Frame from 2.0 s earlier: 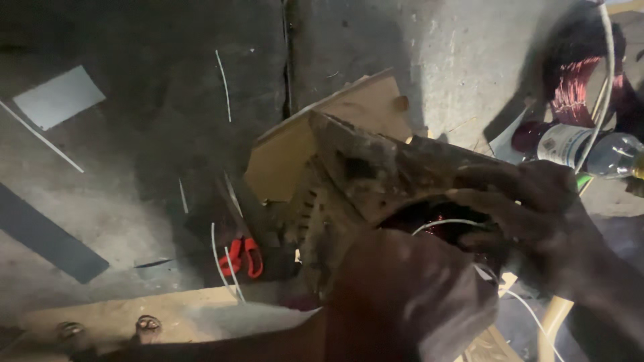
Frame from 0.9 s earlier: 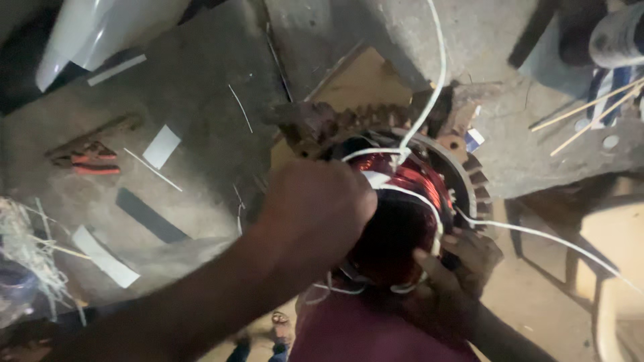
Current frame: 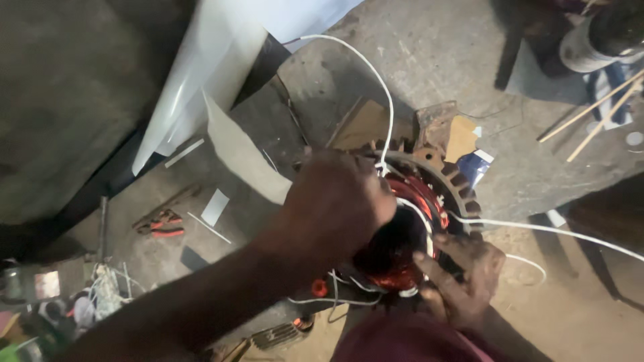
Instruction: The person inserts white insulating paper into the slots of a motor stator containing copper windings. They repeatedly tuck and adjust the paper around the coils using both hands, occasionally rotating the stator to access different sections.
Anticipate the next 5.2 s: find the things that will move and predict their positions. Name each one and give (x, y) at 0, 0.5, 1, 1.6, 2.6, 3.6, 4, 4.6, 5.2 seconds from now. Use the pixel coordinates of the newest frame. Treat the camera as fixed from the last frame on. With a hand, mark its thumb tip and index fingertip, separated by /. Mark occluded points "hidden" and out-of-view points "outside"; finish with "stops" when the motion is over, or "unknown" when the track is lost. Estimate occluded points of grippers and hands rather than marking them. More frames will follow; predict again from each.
white insulating paper sheet: (247, 156) (217, 190) (236, 151) hidden (313, 237) (295, 244) (284, 260) (308, 325) (320, 344)
motor stator with copper windings: (397, 223) (399, 229) (398, 227) (385, 209) (405, 213) (397, 217) (398, 214) (390, 229) (390, 229)
left hand: (375, 207)/(368, 203) (370, 217)/(363, 211) (394, 202)/(380, 205) (354, 163)/(379, 152) (370, 176)/(376, 171) (360, 170)/(368, 162) (337, 172)/(345, 154) (303, 292)/(296, 291) (317, 319)/(322, 312)
right hand: (423, 287)/(419, 253) (411, 294)/(414, 264) (410, 294)/(412, 261) (410, 261)/(411, 233) (450, 265)/(447, 235) (441, 257)/(441, 227) (442, 254)/(440, 225) (363, 247)/(370, 227) (375, 254)/(377, 231)

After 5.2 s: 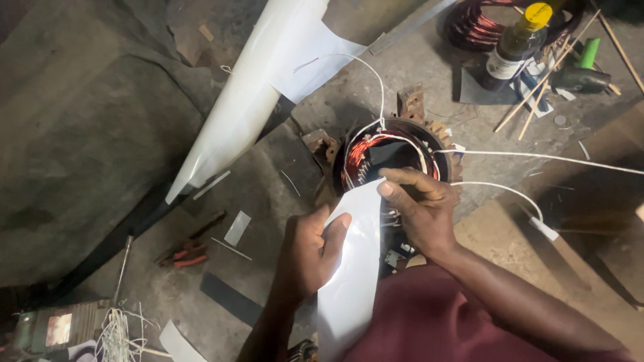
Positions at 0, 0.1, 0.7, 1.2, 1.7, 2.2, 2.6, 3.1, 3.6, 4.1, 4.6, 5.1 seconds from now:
white insulating paper sheet: (350, 261) (352, 264) (293, 239) (294, 234) (369, 171) (376, 203) (368, 202) (385, 190) (379, 173) (294, 215) (283, 212) (288, 203)
motor stator with copper windings: (390, 161) (390, 161) (387, 176) (390, 185) (410, 198) (426, 201) (422, 208) (417, 210) (406, 206) (390, 180) stops
left hand: (347, 215)/(350, 221) (347, 215)/(352, 214) (312, 161)/(309, 154) (346, 147)/(337, 155) (352, 191)/(348, 190) (353, 225)/(353, 207) (362, 213)/(364, 200) (366, 202)/(367, 193) (360, 186)/(358, 184) (353, 148)/(358, 140) (336, 146)/(336, 138) (316, 150)/(316, 141)
right hand: (383, 189)/(382, 175) (387, 188)/(385, 178) (418, 184)/(431, 150) (421, 218)/(422, 190) (443, 241)/(448, 218) (453, 241)/(457, 217) (448, 245)/(453, 221) (442, 246)/(447, 221) (432, 263)/(436, 236) (416, 217)/(410, 193) (409, 202)/(410, 180) (412, 203)/(410, 181)

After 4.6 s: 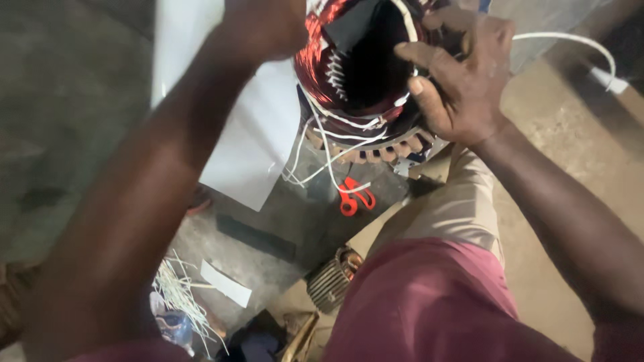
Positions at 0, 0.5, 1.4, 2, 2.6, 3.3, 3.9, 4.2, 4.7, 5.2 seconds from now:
white insulating paper sheet: (257, 136) (258, 124) (318, 100) (349, 51) (356, 41) (350, 61) (368, 92) (364, 109) (389, 106) (371, 119)
motor stator with copper windings: (367, 60) (372, 54) (370, 48) (355, 67) (361, 60) (364, 62) (367, 51) (368, 58) (377, 61) (367, 71)
left hand: (298, 24)/(297, 12) (271, 39)/(270, 24) (300, 38)/(302, 41) (286, 44)/(301, 41) (284, 42)/(301, 39) (300, 91)/(303, 91) (306, 68)/(295, 75) (303, 87)/(296, 89) (311, 90)/(307, 89) (314, 105)/(314, 107)
right hand: (408, 84)/(406, 47) (413, 84)/(407, 50) (340, 137)/(321, 111) (365, 2)/(352, 1) outside (346, 34)/(327, 10) outside (303, 51)/(300, 49) (315, 59)/(302, 60) (340, 16)/(336, 17)

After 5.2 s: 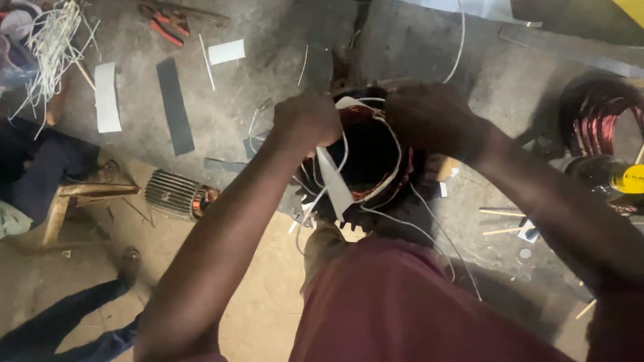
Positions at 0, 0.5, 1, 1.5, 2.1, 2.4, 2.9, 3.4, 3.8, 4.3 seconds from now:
white insulating paper sheet: (333, 176) (328, 188) (358, 190) (335, 201) (346, 210) (344, 201) (349, 183) (342, 183) (348, 183) (400, 113)
motor stator with copper windings: (364, 156) (365, 160) (377, 165) (375, 175) (374, 170) (377, 164) (374, 163) (366, 160) (369, 158) (384, 164)
left hand: (322, 128)/(321, 126) (334, 111)/(339, 106) (381, 115)/(388, 113) (353, 126)/(351, 125) (378, 122)/(377, 117) (332, 152)/(330, 142) (332, 138)/(330, 136) (324, 134)/(319, 131) (330, 122)/(329, 120) (380, 101)/(381, 97)
right hand: (391, 120)/(390, 115) (402, 128)/(392, 118) (419, 131)/(406, 115) (409, 146)/(401, 126) (412, 140)/(415, 127) (410, 131)/(419, 113) (407, 141)/(416, 126) (383, 126)/(393, 115) (384, 115)/(397, 107) (418, 135)/(437, 134)

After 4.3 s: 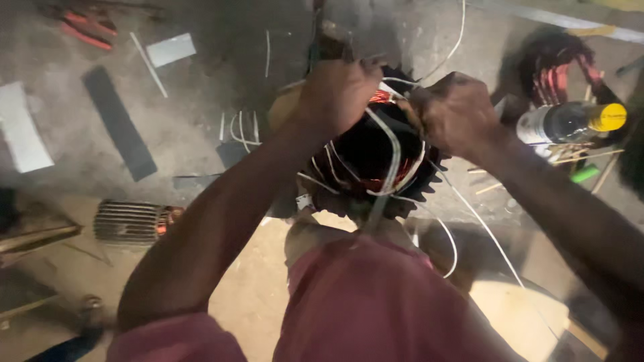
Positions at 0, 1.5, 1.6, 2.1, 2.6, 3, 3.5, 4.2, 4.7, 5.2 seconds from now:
white insulating paper sheet: (386, 90) (360, 157) (354, 158) (336, 162) (332, 155) (334, 173) (358, 174) (359, 169) (358, 165) (358, 157)
motor stator with copper windings: (374, 146) (390, 144) (392, 145) (368, 151) (350, 146) (368, 160) (382, 149) (388, 148) (377, 143) (373, 141)
left hand: (365, 81)/(364, 76) (367, 107)/(364, 112) (357, 110)/(355, 117) (315, 143)/(307, 149) (315, 98)/(320, 88) (348, 113)/(352, 108) (368, 108)/(373, 102) (368, 115)/(376, 103) (325, 123)/(322, 117) (328, 124)/(320, 102)
right hand: (406, 110)/(421, 106) (412, 93)/(418, 81) (395, 98)/(415, 99) (334, 114)/(314, 111) (363, 96)/(365, 89) (405, 132)/(408, 127) (433, 110)/(444, 107) (415, 119)/(426, 116) (384, 107)/(380, 89) (387, 101)/(387, 80)

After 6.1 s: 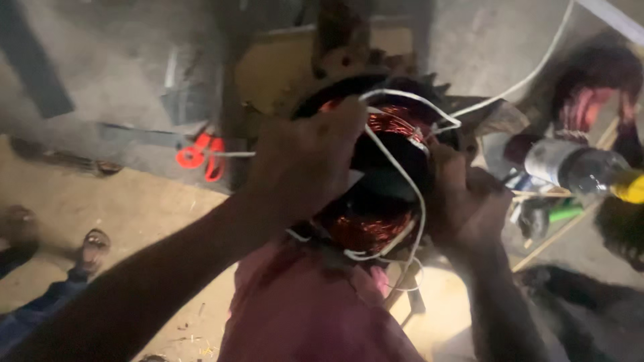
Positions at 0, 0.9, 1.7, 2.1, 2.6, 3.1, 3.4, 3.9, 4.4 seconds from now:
white insulating paper sheet: (353, 178) (330, 172) (339, 184) (339, 184) (339, 184) (339, 184) (335, 172) (330, 158) (344, 146)
motor stator with copper windings: (372, 171) (377, 158) stops
long dark strip: (35, 62) (35, 62) (37, 8) (15, 9) (2, 3) hidden hidden hidden hidden
left hand: (373, 152)/(356, 125) (321, 93)/(306, 49) (104, 70)/(42, 66) (102, 61)/(10, 54) (79, 56)/(27, 54) (316, 115)/(347, 100) (338, 74)/(342, 65) (329, 106)/(325, 89) (362, 92)/(353, 75)
right hand: (436, 167)/(434, 159) (481, 156)/(496, 118) (383, 300)/(386, 286) (340, 298)/(339, 296) (340, 285)/(341, 281) (397, 217)/(425, 175) (411, 81)/(396, 25) (377, 55)/(353, 38) (395, 67)/(374, 30)

